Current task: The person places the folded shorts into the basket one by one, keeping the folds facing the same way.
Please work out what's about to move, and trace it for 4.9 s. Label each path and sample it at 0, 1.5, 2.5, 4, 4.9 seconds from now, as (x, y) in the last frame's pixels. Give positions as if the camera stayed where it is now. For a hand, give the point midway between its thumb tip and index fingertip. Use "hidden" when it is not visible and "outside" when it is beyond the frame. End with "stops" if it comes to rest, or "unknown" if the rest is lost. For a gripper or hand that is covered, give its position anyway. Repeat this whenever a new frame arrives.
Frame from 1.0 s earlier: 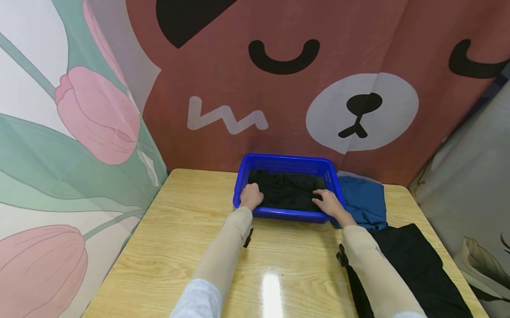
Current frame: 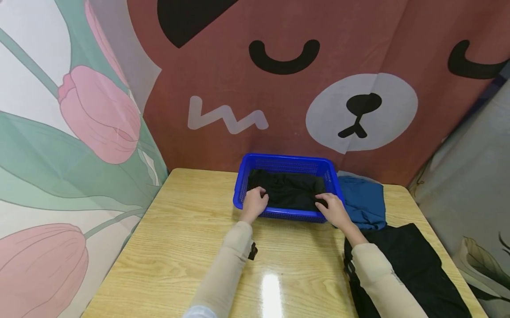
left hand: (268, 194) (274, 211) (290, 226) (324, 245) (335, 253)
right hand: (319, 201) (337, 223) (359, 238) (435, 264) (446, 275)

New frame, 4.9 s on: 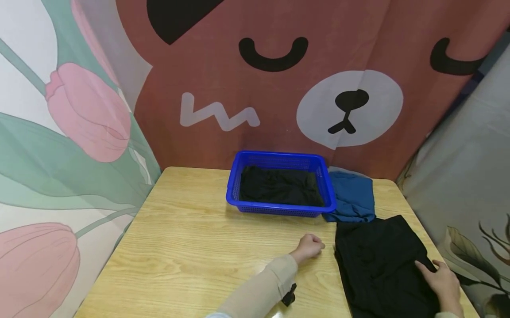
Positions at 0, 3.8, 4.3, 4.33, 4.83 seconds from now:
black folded shorts: (382, 264) (379, 272) (377, 273) stops
left hand: (326, 245) (353, 256) (353, 252) (353, 252) (349, 254)

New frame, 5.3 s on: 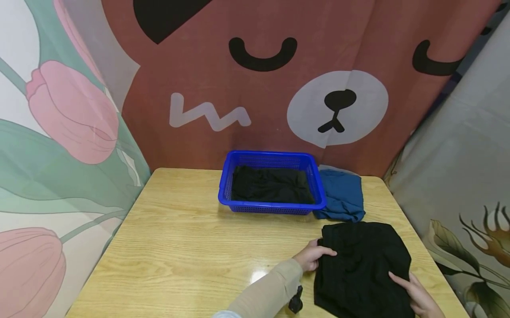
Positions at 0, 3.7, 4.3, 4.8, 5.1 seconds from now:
black folded shorts: (363, 268) (325, 211) (314, 201) (305, 194) (301, 189)
left hand: (339, 249) (300, 193) (288, 184) (281, 177) (278, 172)
right hand: (395, 268) (351, 200) (339, 187) (330, 180) (325, 174)

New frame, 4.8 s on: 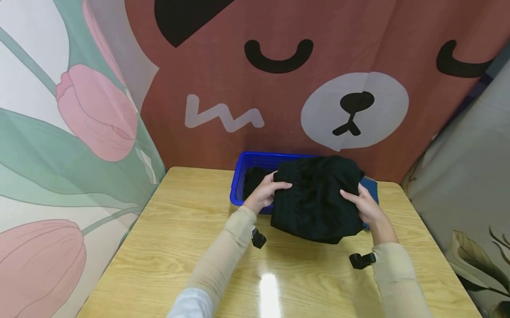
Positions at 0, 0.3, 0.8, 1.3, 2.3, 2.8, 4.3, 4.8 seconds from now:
black folded shorts: (317, 198) (313, 192) (305, 184) (297, 175) (288, 171) (287, 176) (286, 182) (286, 182)
left hand: (293, 180) (290, 174) (283, 166) (277, 157) (264, 157) (262, 162) (266, 175) (265, 178)
right hand: (344, 184) (339, 178) (331, 169) (320, 159) (312, 156) (313, 165) (310, 182) (311, 188)

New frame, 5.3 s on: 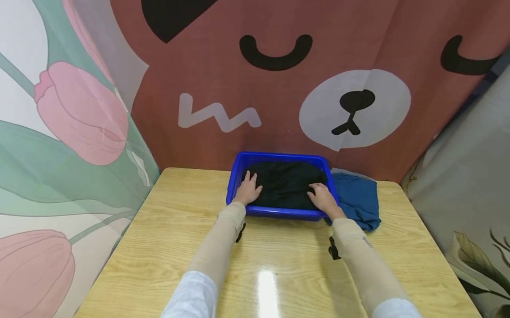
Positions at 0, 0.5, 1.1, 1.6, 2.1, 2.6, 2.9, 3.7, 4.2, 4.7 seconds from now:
left hand: (261, 180) (261, 183) (262, 186) (262, 190) (264, 194) (272, 203) (280, 210) (303, 229) (315, 234) (320, 235)
right hand: (311, 189) (316, 189) (322, 191) (327, 195) (334, 200) (341, 206) (347, 211) (359, 225) (367, 228) (370, 224)

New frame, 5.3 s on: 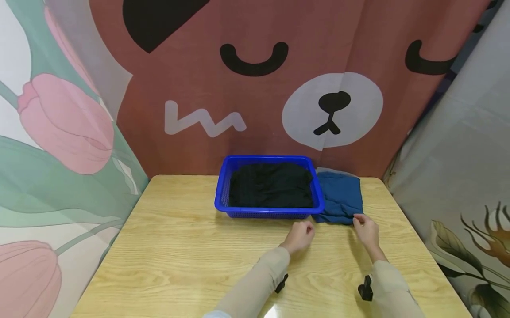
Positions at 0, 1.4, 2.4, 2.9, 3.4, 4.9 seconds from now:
teal blue folded shorts: (339, 198) (338, 198) (346, 214) (346, 217) (345, 223) (346, 231)
left hand: (316, 231) (322, 226) (321, 225) (317, 221) (321, 224) (321, 227)
right hand: (358, 216) (364, 218) (372, 225) (375, 224) (370, 224) (367, 227)

